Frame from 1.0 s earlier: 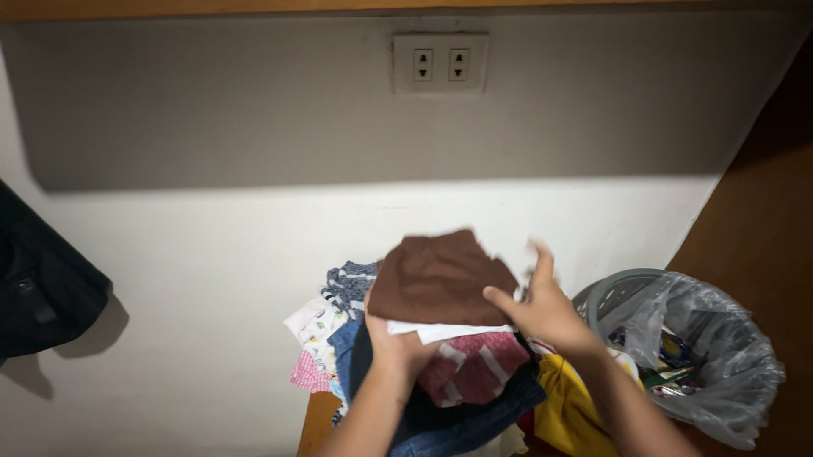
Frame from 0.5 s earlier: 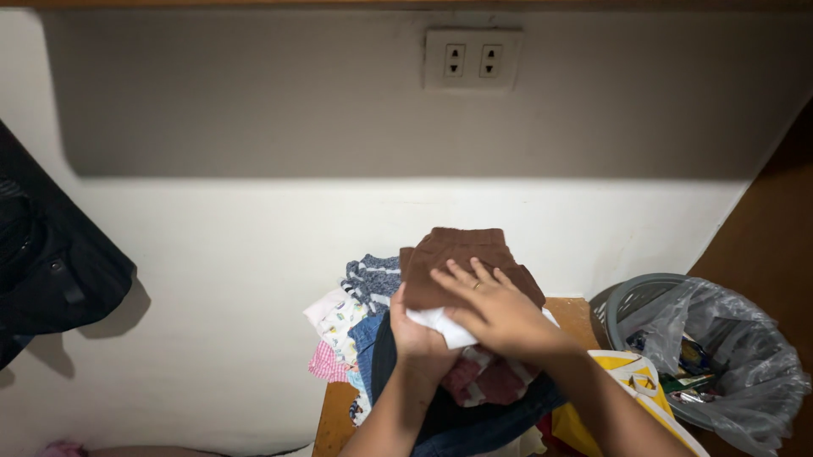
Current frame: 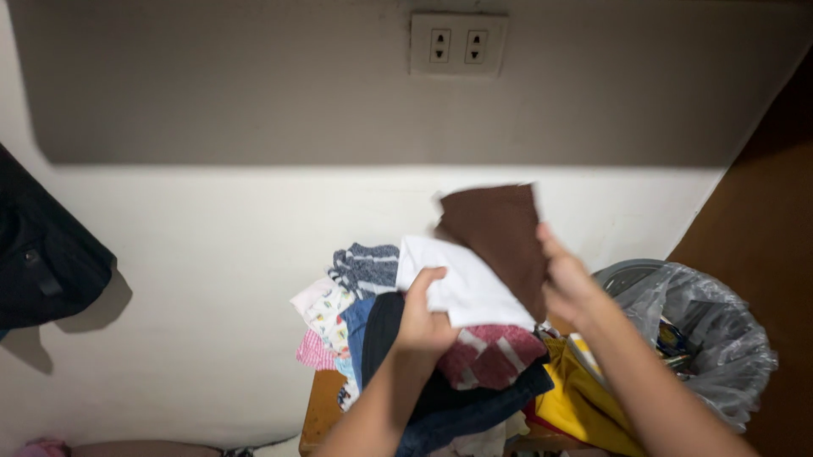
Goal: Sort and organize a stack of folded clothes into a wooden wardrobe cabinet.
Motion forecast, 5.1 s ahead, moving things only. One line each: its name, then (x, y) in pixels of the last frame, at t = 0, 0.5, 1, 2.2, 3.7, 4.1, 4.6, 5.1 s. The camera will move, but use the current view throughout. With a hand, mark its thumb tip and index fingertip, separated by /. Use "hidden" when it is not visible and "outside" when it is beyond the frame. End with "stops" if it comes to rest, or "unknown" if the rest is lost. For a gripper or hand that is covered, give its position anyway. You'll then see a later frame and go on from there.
folded brown shorts: (498, 239) (669, 251) (663, 289) (240, 302) (198, 332) (195, 330) (215, 330) (224, 329)
folded white garment: (460, 284) (542, 247) (540, 307) (540, 307) hidden hidden hidden hidden
bunch of small patterned clothes: (343, 289) (343, 289) (343, 289) (345, 304) (376, 277) (406, 266) (403, 271) (394, 274)
left hand: (443, 276)/(458, 261) (522, 219)/(507, 200) (516, 228)/(489, 222) (199, 299)/(238, 276) (143, 316)/(181, 301) (148, 321)/(186, 307) (165, 315)/(201, 300) (180, 311)/(213, 297)
right hand: (545, 227)/(512, 235) (743, 239)/(707, 228) (731, 270)/(693, 264) (335, 305)/(334, 272) (354, 346)/(355, 304) (403, 282)/(407, 275) (401, 288)/(394, 285) (359, 346)/(373, 319)

